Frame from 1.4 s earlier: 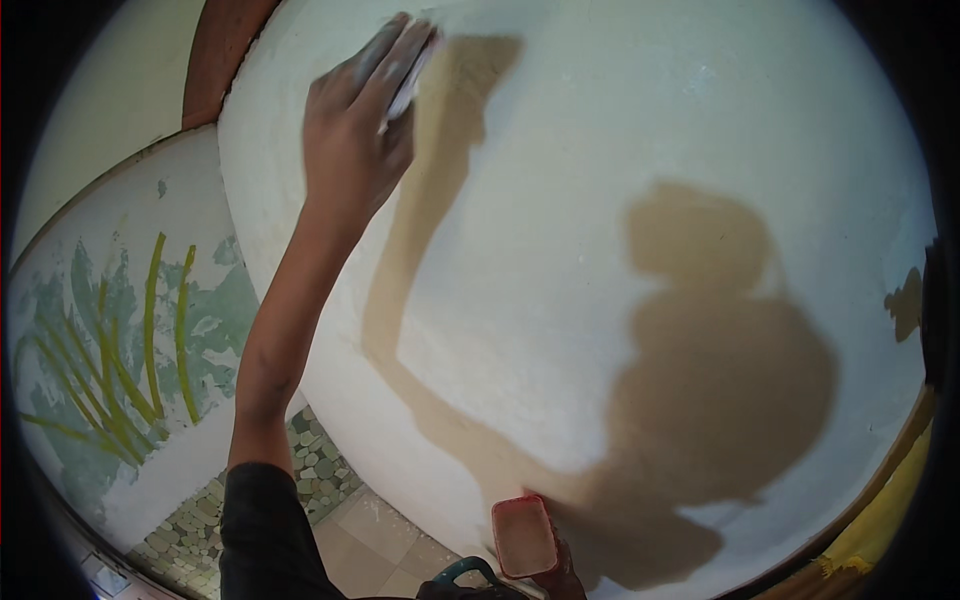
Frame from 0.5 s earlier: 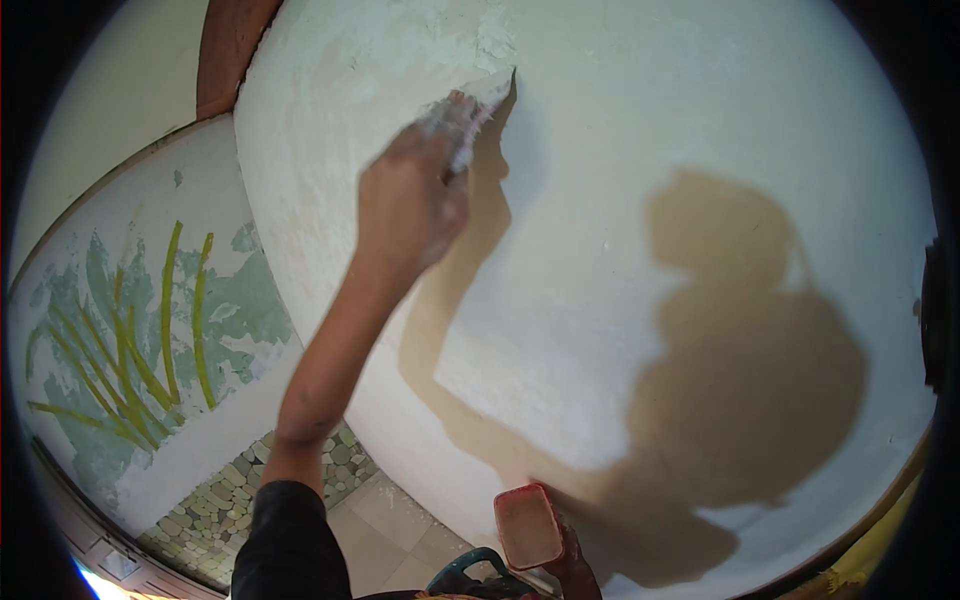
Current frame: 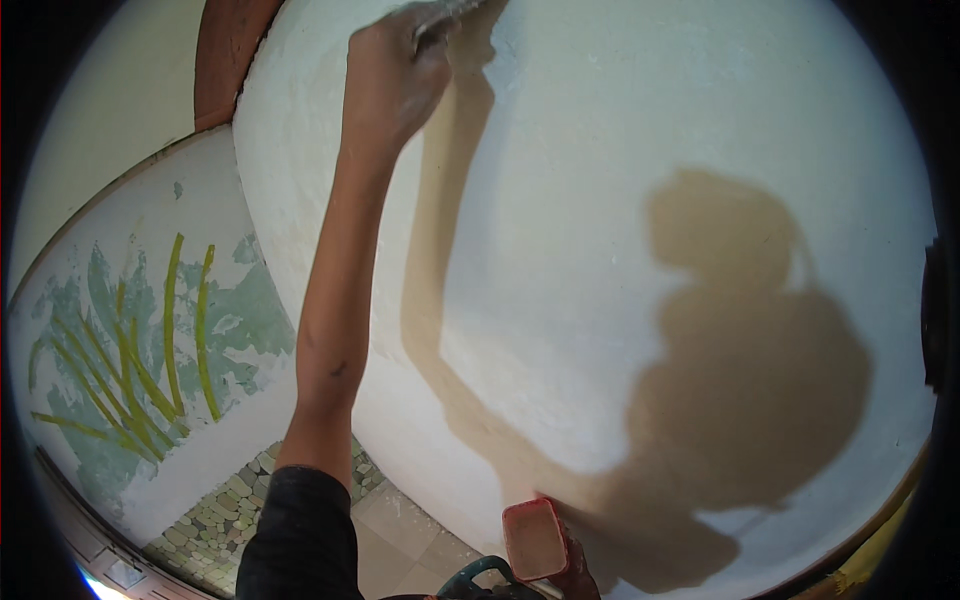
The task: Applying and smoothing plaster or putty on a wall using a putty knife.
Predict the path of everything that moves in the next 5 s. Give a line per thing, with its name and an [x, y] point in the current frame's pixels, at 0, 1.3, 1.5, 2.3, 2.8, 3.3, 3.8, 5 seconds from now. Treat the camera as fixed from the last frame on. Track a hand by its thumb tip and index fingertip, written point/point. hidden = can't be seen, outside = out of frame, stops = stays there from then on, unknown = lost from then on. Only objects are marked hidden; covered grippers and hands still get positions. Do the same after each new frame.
flat plaster-covered putty scraper: [447, 15] [499, 95] [483, 116] [448, 21] [475, 52] [435, 33] [396, 31] [454, 57]
left hand: [447, 32]/[460, 14] [466, 152]/[514, 83] [457, 144]/[490, 99] [447, 27]/outside [437, 91]/[482, 50] [395, 70]/[434, 30] [401, 34]/[416, 15] [420, 88]/[453, 46]

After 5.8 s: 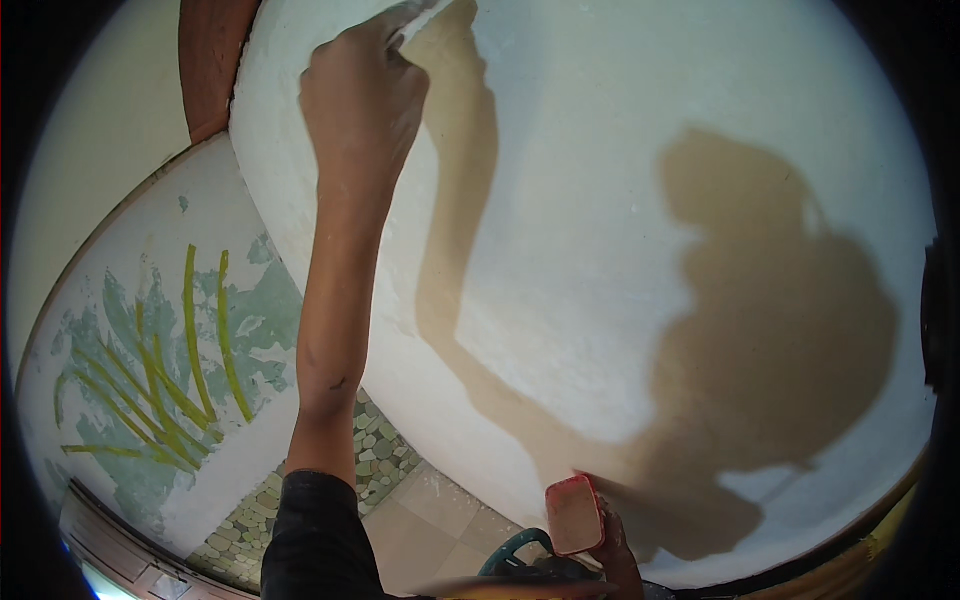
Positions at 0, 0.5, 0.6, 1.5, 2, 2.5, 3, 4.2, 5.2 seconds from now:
flat plaster-covered putty scraper: [417, 19] [427, 32] [443, 43] [401, 17] [411, 42] [459, 67] [456, 44] [515, 81] outside
left hand: [401, 64]/[430, 16] [406, 70]/[426, 27] [422, 79]/[440, 41] [367, 59]/[429, 12] [379, 91]/[448, 49] [475, 123]/[493, 55] [419, 111]/[472, 40] [464, 129]/[524, 75] outside
right hand: [613, 501]/[582, 492] [604, 506]/[582, 491] [605, 503]/[583, 491] [607, 500]/[586, 496] [609, 502]/[588, 496] [594, 517]/[589, 498] [613, 507]/[592, 498] [612, 505]/[591, 499] [602, 504]/[590, 491]

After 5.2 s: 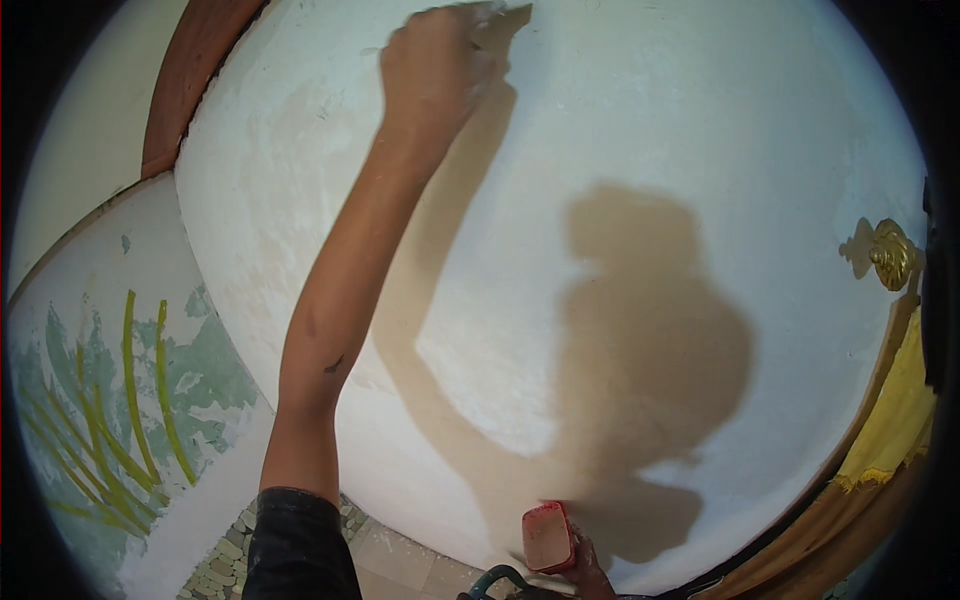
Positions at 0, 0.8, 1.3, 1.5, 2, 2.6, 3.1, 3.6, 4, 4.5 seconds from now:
flat plaster-covered putty scraper: [483, 18] [549, 12] hidden hidden hidden [511, 115] [557, 197] [597, 287] [403, 68] [498, 277]
small red rectangular putty container: [547, 537] [548, 538] [549, 536] [553, 540] [564, 540] [559, 543] [559, 544] [559, 541] [566, 543] [573, 544]
left hand: [466, 52]/[480, 26] [549, 23]/[538, 20] outside [613, 49]/[605, 43] [472, 15]/[481, 8] [527, 159]/[547, 112] [454, 74]/[461, 66] [562, 306]/[602, 276] [388, 80]/[401, 46] [447, 301]/[508, 251]
right hand: [564, 530]/[548, 522] [575, 529]/[557, 520] [574, 528]/[558, 519] [574, 533]/[561, 521] [588, 529]/[565, 519] [588, 528]/[566, 520] [601, 536]/[569, 521] [597, 532]/[572, 522] stops

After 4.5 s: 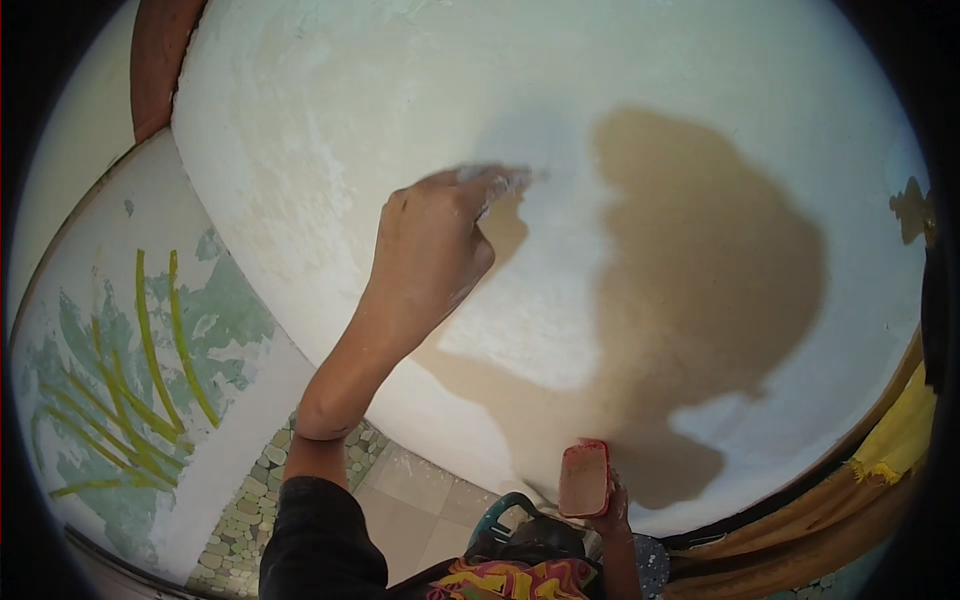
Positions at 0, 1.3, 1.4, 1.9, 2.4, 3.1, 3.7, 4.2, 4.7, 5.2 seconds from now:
flat plaster-covered putty scraper: [498, 180] [483, 97] [508, 152] [455, 81] [397, 55] [407, 51] [459, 74] [571, 231] [394, 43] [385, 52]
left hand: [440, 208]/[510, 150] [487, 144]/[538, 81] [490, 192]/[549, 130] [478, 137]/[497, 67] [388, 101]/[415, 44] [400, 62]/[426, 30] [456, 130]/[480, 84] [579, 264]/[621, 222] [375, 74]/[397, 28] [384, 101]/[402, 44]

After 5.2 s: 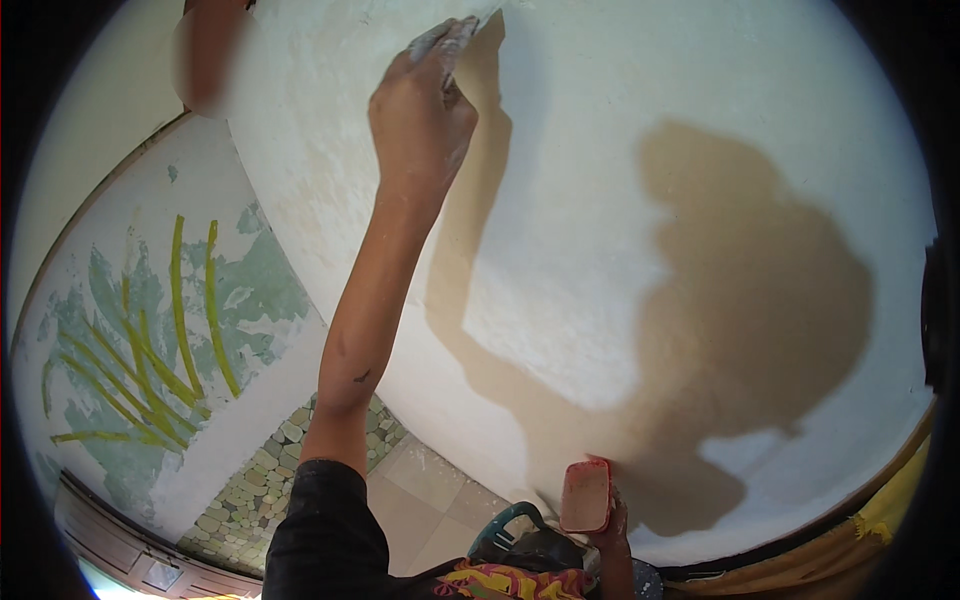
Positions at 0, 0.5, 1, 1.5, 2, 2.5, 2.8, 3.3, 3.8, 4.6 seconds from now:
flat plaster-covered putty scraper: [453, 42] [485, 109] [436, 25] [494, 78] [488, 23] [416, 80] [452, 84] [454, 137] [485, 61] [516, 25]
small red rectangular putty container: [586, 495] [586, 500] [571, 493] [568, 486] [560, 487] [555, 482] [559, 486] stops
left hand: [449, 93]/[472, 36] [481, 163]/[515, 97] [427, 49]/[451, 15] [454, 94]/[485, 69] [461, 54]/[494, 39] [403, 111]/[429, 72] [465, 132]/[482, 72] [443, 176]/[465, 139] [484, 76]/[503, 58] [472, 48]/[504, 19]
right hand: [616, 486]/[593, 479] [615, 489]/[592, 479] [600, 482]/[575, 477] [596, 474]/[570, 469] [588, 476]/[563, 469] [583, 471]/[557, 465] [588, 474]/[561, 468] [592, 477]/[568, 469] stops

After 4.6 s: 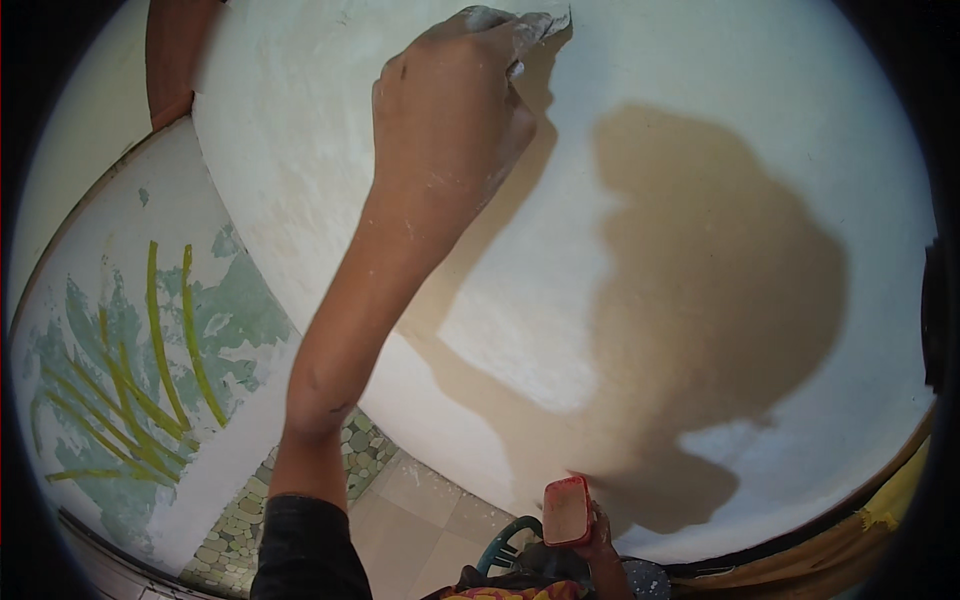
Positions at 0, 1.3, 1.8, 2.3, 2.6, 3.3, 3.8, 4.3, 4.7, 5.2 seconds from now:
flat plaster-covered putty scraper: [526, 30] [516, 103] [460, 41] outside [456, 7] outside [391, 42] [508, 123] [535, 124] [579, 128]
left hand: [469, 60]/[510, 23] [473, 164]/[537, 79] [432, 88]/[466, 47] [434, 8]/outside [417, 61]/[459, 1] [376, 13]/outside [371, 62]/[406, 33] [452, 142]/[516, 102] outside [521, 183]/[578, 137]

